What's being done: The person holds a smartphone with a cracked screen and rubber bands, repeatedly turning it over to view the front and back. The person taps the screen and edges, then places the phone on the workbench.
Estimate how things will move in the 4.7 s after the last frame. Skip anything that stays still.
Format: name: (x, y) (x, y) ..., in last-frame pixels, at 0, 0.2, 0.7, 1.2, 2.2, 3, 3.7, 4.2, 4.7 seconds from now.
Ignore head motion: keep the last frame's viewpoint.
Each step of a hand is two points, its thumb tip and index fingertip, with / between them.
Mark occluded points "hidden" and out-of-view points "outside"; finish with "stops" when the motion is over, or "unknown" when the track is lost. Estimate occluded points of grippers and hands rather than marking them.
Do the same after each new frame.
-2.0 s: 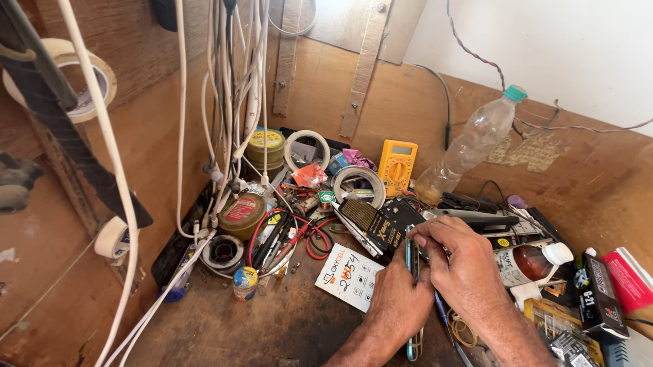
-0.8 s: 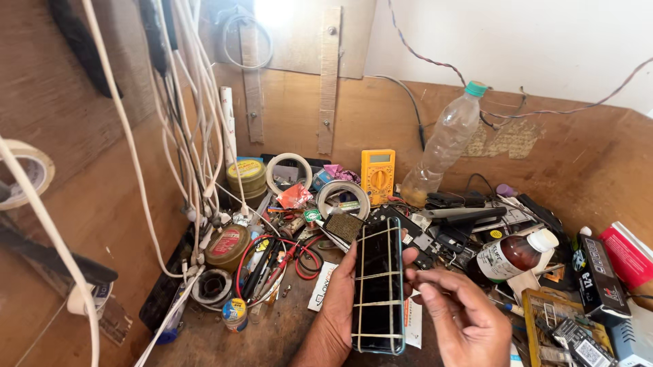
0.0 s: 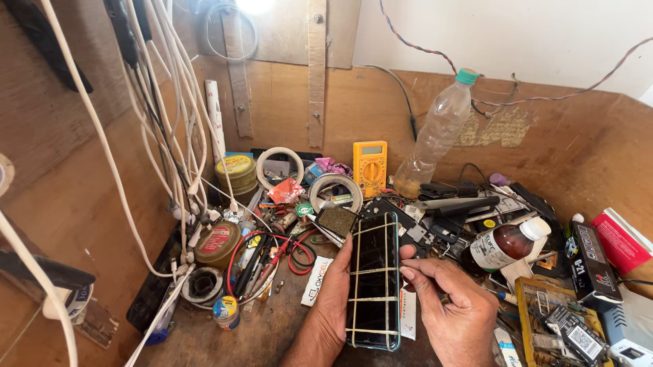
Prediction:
smartphone wrapped in rubber bands: (374, 281) (378, 282) (382, 288) (385, 293) (379, 288) (359, 294) (359, 283) (360, 288) (352, 293)
left hand: (350, 231)/(400, 237) (349, 230)/(402, 238) (351, 236)/(402, 247) (355, 241)/(403, 253) (336, 243)/(385, 245) (335, 260)/(352, 269) (313, 256)/(357, 256) (309, 245)/(364, 240) (305, 245)/(369, 244)
right hand: (407, 271)/(409, 261) (415, 273)/(413, 261) (417, 277)/(418, 267) (419, 281)/(420, 271) (419, 276)/(413, 268) (375, 326)/(377, 295) (366, 321)/(382, 289) (349, 323)/(389, 282) (388, 313)/(406, 286)

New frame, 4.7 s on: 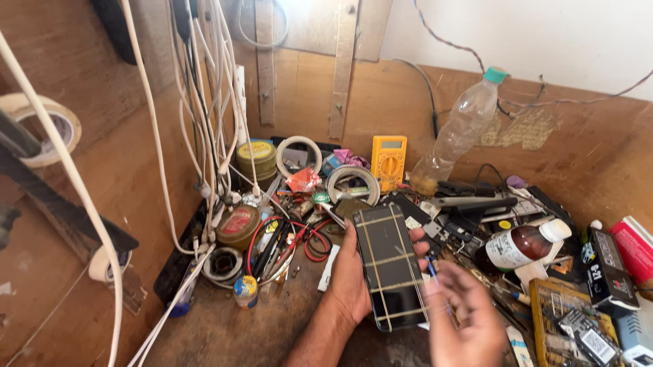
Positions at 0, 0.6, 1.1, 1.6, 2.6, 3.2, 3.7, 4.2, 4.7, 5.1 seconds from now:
smartphone wrapped in rubber bands: (391, 267) (389, 268) (389, 268) (387, 272) (380, 274) (377, 273) (377, 269) (383, 273) (389, 279) (393, 281)
left hand: (346, 219)/(409, 222) (336, 225)/(396, 219) (342, 225)/(392, 224) (342, 226)/(383, 232) (333, 230)/(384, 237) (333, 232)/(382, 240) (322, 230)/(373, 217) (335, 223)/(395, 222) (354, 223)/(411, 239) (351, 226)/(415, 244)
right hand: (429, 286)/(446, 263) (450, 304)/(436, 294) (396, 313)/(423, 277) (393, 314)/(419, 279) (382, 312)/(415, 279) (375, 304)/(413, 282) (374, 312)/(420, 279) (443, 298)/(433, 285) (426, 296)/(427, 283) (430, 293)/(431, 281)

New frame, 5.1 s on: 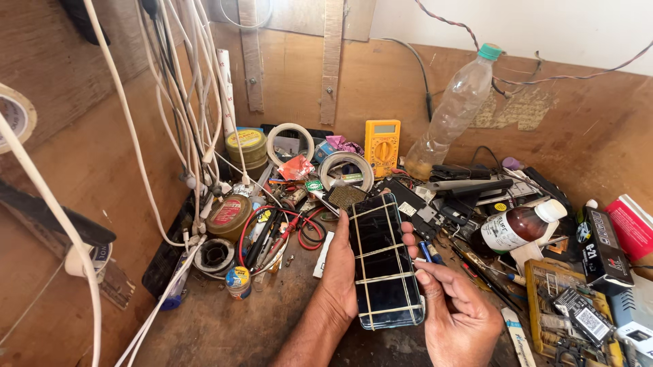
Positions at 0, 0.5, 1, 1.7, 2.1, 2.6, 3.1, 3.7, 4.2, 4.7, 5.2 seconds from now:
smartphone wrapped in rubber bands: (384, 262) (392, 269) (365, 255) (378, 257) (378, 257) (375, 260) (371, 261) (365, 258) (361, 259) (352, 258) (355, 256)
left hand: (340, 207)/(406, 224) (345, 209)/(414, 225) (309, 205)/(374, 203) (324, 202)/(379, 190) (325, 202)/(378, 190) (319, 206)/(379, 197) (317, 211)/(367, 214) (312, 211)/(357, 216) (311, 212)/(353, 218) (297, 218)/(348, 214) (307, 204)/(360, 197)
right hand: (422, 273)/(423, 261) (419, 276)/(421, 264) (422, 272)/(404, 269) (419, 274)/(408, 265) (419, 273)/(408, 267) (417, 273)/(406, 265) (409, 279)/(402, 265) (368, 289)/(390, 259) (361, 284)/(391, 257) (352, 291)/(389, 262) (389, 254)/(383, 237)

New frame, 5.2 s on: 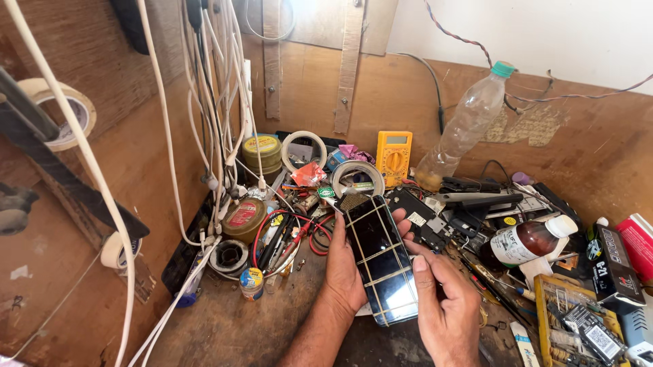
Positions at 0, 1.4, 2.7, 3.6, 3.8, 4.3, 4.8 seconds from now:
smartphone wrapped in rubber bands: (383, 261) (388, 265) (392, 281) (388, 291) (385, 289) (363, 279) (355, 281)
left hand: (335, 208)/(387, 203) (341, 215)/(400, 221) (353, 224)/(399, 233) (345, 235)/(385, 249) (341, 235)/(380, 249) (311, 239)/(348, 236) (306, 239)/(344, 237)
right hand: (419, 259)/(412, 243) (440, 270)/(421, 261) (446, 283)/(418, 271) (436, 294)/(414, 280) (435, 296)/(413, 282) (386, 327)/(397, 310) (377, 330)/(381, 316)

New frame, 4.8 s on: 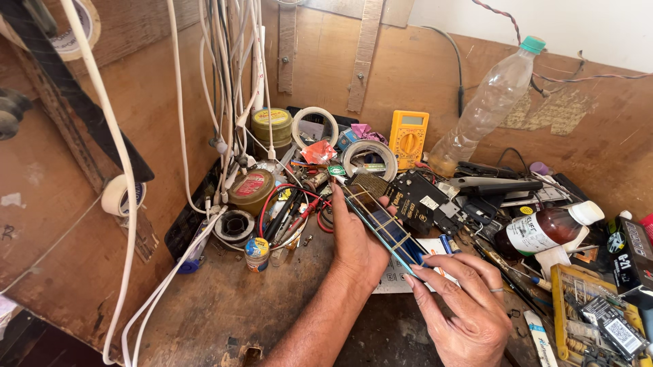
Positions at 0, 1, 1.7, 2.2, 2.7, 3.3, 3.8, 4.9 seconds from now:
smartphone wrapped in rubber bands: (386, 231) (388, 230) (387, 225) (429, 234) (426, 289) (391, 258) (415, 263) (401, 255)
tan rubber band: hidden hidden hidden (525, 298) (525, 298) (520, 294) (534, 278) (513, 279)
tan rubber band: hidden hidden hidden hidden hidden hidden (518, 284) (480, 280)
left hand: (331, 187)/(371, 189) (330, 187)/(373, 188) (319, 175)/(375, 166) (352, 116)/(417, 175) (465, 182)/(527, 278) (388, 165)/(444, 221) (406, 168)/(470, 220) (386, 171)/(451, 219)
right hand: (412, 282)/(420, 265) (409, 283)/(430, 251) (454, 247)/(438, 241) (508, 206)/(487, 214) (498, 203)/(477, 217) (524, 309)/(534, 311) (543, 272)/(536, 265) (514, 272)/(512, 274)

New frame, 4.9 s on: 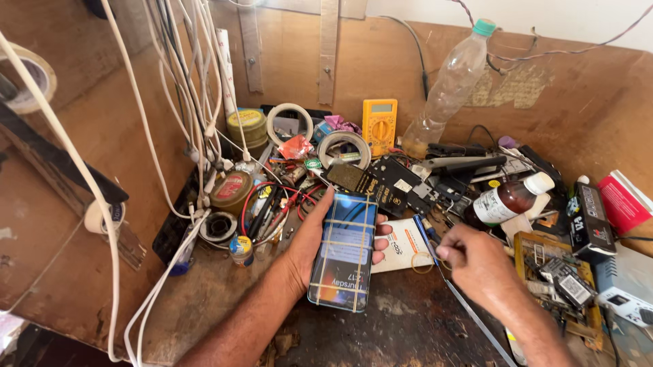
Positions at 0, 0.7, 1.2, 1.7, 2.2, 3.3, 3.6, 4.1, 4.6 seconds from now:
smartphone wrapped in rubber bands: (344, 252) (356, 252) (357, 266) (373, 291) (382, 263) (392, 322) (388, 326) (391, 290) (395, 284)
tan rubber band: (445, 260) (411, 231) (426, 242) (429, 255) (431, 269) (455, 282) (450, 282) (443, 281) (451, 281)
left hand: (329, 184)/(382, 219) (346, 183)/(395, 216) (383, 235)/(403, 252) (410, 300)/(408, 298) (410, 248)/(427, 237) (420, 352)/(394, 346) (443, 338)/(444, 332) (427, 282)/(442, 266) (426, 271)/(447, 259)
right hand: (444, 254)/(444, 256) (409, 224)/(407, 215) (452, 216)/(447, 231) (429, 232)/(401, 227) (482, 275)/(484, 300) (466, 254)/(474, 285) (443, 293)/(437, 308) (469, 310)/(470, 328) (491, 312)/(489, 331)

